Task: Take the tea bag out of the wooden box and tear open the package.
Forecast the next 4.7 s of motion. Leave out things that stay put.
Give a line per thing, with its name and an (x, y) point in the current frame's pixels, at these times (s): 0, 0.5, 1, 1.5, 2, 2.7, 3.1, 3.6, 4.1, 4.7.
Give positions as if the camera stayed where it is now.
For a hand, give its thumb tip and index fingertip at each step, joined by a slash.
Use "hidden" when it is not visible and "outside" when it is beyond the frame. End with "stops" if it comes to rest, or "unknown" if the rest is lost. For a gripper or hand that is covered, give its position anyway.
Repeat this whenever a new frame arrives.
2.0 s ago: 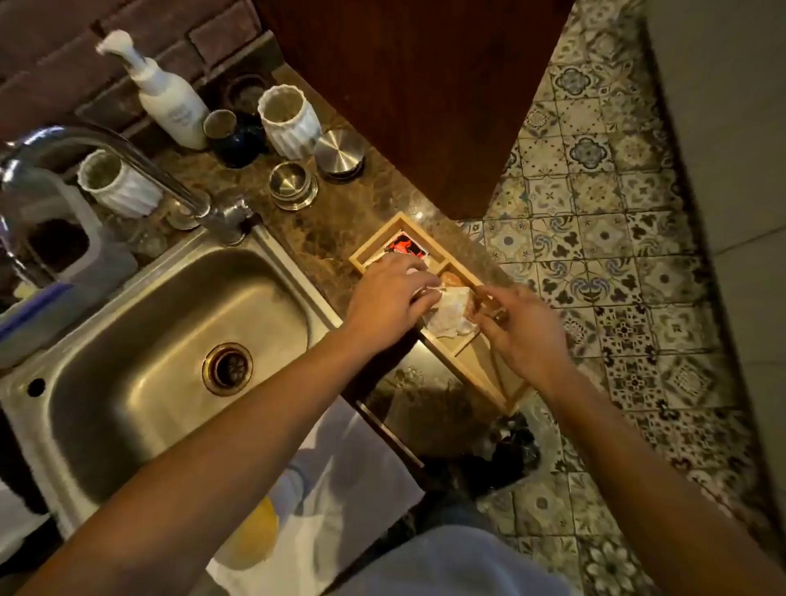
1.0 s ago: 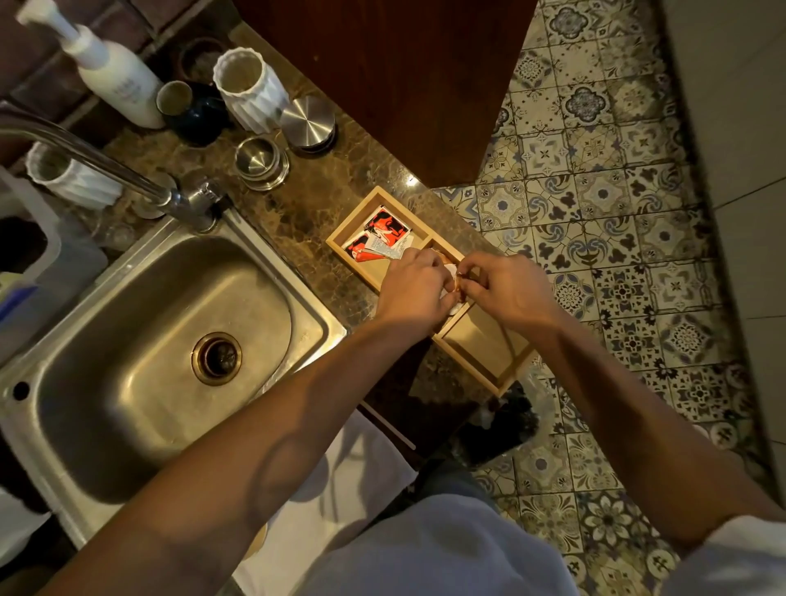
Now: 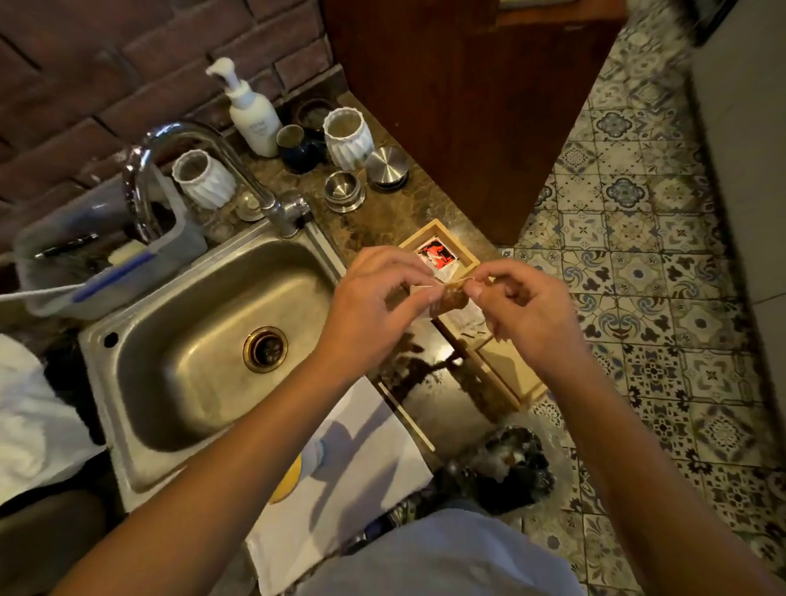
orange-brown tea sachet: (447, 297) (323, 380) (133, 531) outside outside outside outside outside outside outside
left hand: (436, 287)/(434, 284) (276, 378)/(290, 362) (66, 543)/(87, 516) (77, 588)/(98, 565) outside outside outside outside outside outside
right hand: (472, 288)/(468, 282) (361, 359)/(334, 353) (197, 529)/(160, 532) (101, 588)/(96, 577) outside outside outside outside outside outside

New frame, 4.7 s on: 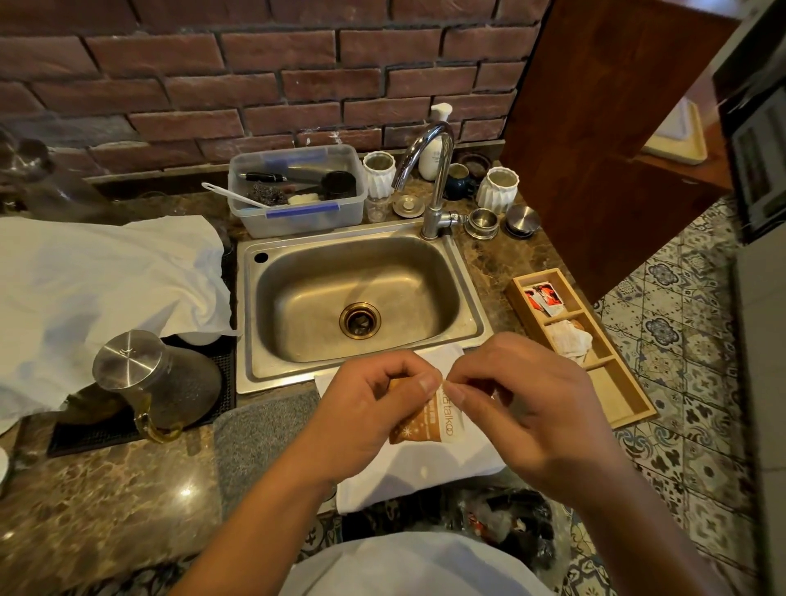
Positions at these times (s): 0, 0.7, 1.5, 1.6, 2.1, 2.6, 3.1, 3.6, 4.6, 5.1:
orange-brown tea sachet: (425, 415) (428, 404) (426, 400) (426, 399) (421, 398) (424, 394) (416, 397) (418, 398) (420, 392) (397, 376)
left hand: (436, 378)/(448, 396) (444, 381)/(451, 389) (443, 378)/(447, 387) (439, 375)/(445, 385) (439, 367)/(447, 376) (439, 378)/(444, 388) (435, 380)/(438, 389) (432, 376)/(436, 386) (440, 388)/(452, 408) (418, 367)/(414, 393)
right hand: (452, 387)/(443, 381) (458, 383)/(456, 378) (453, 383)/(453, 381) (454, 378)/(450, 380) (453, 368)/(448, 364) (460, 376)/(456, 369) (448, 380)/(438, 382) (451, 383)/(445, 385) (452, 403)/(444, 415) (428, 383)/(426, 384)

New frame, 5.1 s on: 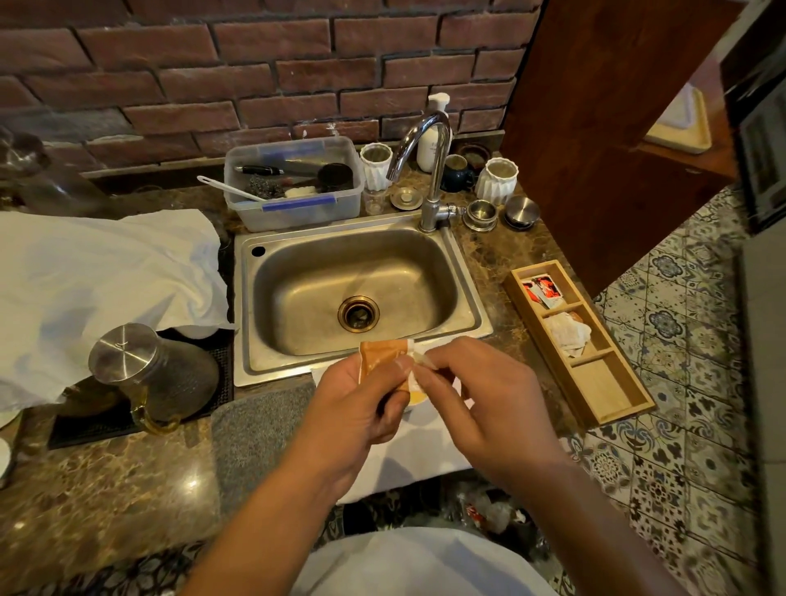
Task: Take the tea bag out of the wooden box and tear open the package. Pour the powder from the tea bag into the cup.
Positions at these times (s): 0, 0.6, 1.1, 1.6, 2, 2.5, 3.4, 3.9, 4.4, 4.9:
orange-brown tea sachet: (386, 367) (398, 364) (398, 359) (394, 361) (394, 360) (398, 363) (425, 351) (464, 341) (466, 345) (454, 370)
white strip of sachet wrapper: hidden (435, 356) (441, 351) (436, 354) (440, 357) (436, 368) (512, 377) (515, 371) hidden hidden
left hand: (407, 359)/(402, 385) (423, 363)/(415, 391) (419, 358)/(420, 385) (424, 370)/(420, 398) (416, 368)/(420, 399) (427, 371)/(420, 399) (446, 356)/(450, 374) (489, 344)/(493, 360) (492, 350)/(498, 366) (465, 357)/(484, 392)
right hand: (417, 375)/(415, 375) (431, 373)/(429, 385) (437, 367)/(429, 378) (429, 374)/(427, 379) (433, 379)/(425, 381) (432, 380)/(428, 383) (511, 382)/(511, 394) (516, 375)/(517, 388) (513, 335)/(502, 347) (458, 341)/(459, 359)

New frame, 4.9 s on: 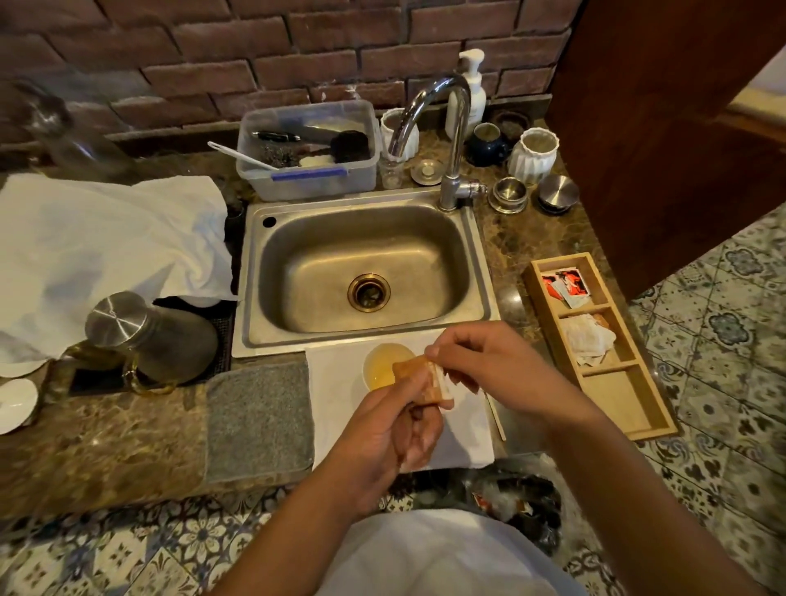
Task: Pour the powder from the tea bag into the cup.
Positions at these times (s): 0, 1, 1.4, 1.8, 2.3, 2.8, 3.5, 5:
orange-brown tea sachet: (418, 380) (398, 363) (409, 364) (392, 371) (382, 386) (383, 395) stops
left hand: (428, 368)/(445, 409) (381, 356)/(389, 374) (398, 363)/(402, 383) (383, 375)/(388, 389) (370, 395)/(376, 404) (371, 404)/(377, 410) (373, 404)/(378, 409) (379, 397)/(380, 419)
right hand: (429, 347)/(428, 367) (415, 364)/(412, 361) (426, 361)/(427, 370) (404, 383)/(407, 394) (398, 395)/(393, 402) (394, 400)/(391, 409) (394, 399)/(393, 417) (401, 394)/(401, 419)

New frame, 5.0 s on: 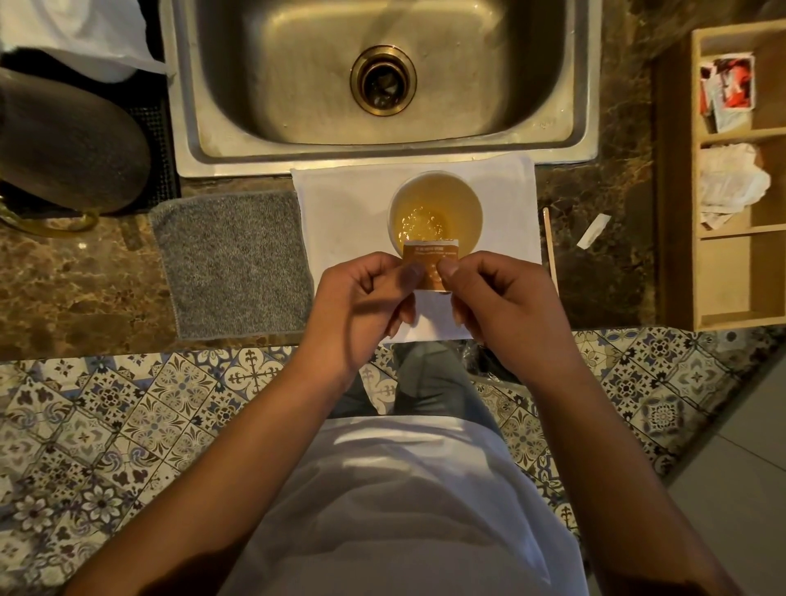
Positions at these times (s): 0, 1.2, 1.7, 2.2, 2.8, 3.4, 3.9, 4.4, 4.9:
left hand: (416, 266)/(416, 296) (421, 258)/(419, 294) (424, 261)/(427, 291) (424, 257)/(428, 296) (420, 252)/(428, 296) (419, 237)/(420, 289) (423, 250)/(426, 291) stops
right hand: (452, 262)/(446, 298) (451, 252)/(445, 304) (458, 247)/(450, 305) (461, 243)/(451, 302) (457, 245)/(466, 296) (453, 244)/(463, 298) (453, 249)/(466, 296) (459, 249)/(451, 294) (459, 248)/(453, 301)

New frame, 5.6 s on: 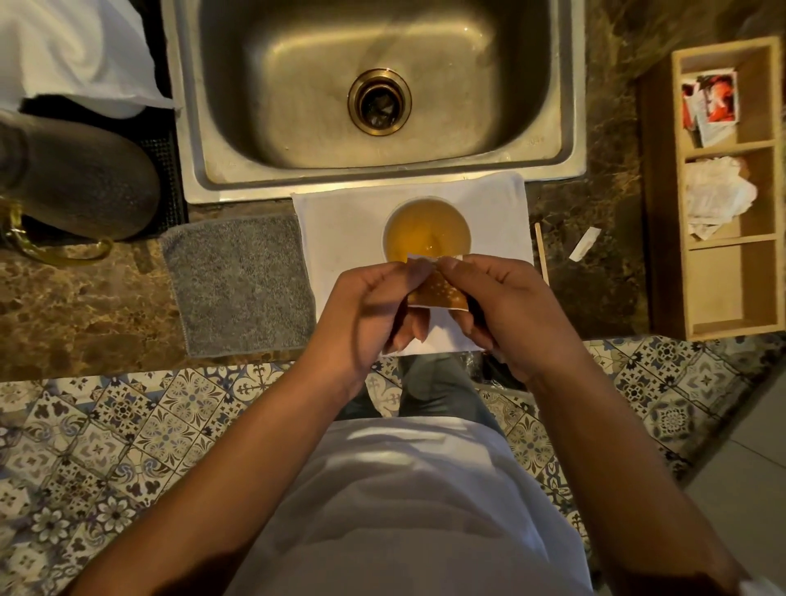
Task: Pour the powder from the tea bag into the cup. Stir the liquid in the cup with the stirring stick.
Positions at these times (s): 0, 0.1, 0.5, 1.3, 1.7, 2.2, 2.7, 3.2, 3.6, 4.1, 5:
orange-brown tea sachet: (436, 284) (435, 279) (431, 265) (445, 261) (468, 264) (553, 270) (602, 272) (586, 270) (584, 274) (599, 273) hidden
left hand: (425, 264)/(429, 312) (420, 261)/(428, 308) (419, 261)/(428, 296) (426, 253)/(436, 304) (452, 256)/(444, 309) (537, 273)/(528, 296) (583, 267)/(581, 282) (581, 264)/(566, 278) (579, 272)/(553, 269) (600, 261)/(583, 254) (379, 234)/(377, 259)
right hand: (452, 256)/(450, 305) (452, 249)/(448, 302) (459, 246)/(452, 289) (463, 261)/(468, 294) (494, 260)/(495, 282) (577, 284)/(571, 295) (614, 284)/(598, 302) (598, 275)/(589, 291) (595, 279)/(598, 291) (591, 269)/(611, 270) (544, 269)/(552, 264)

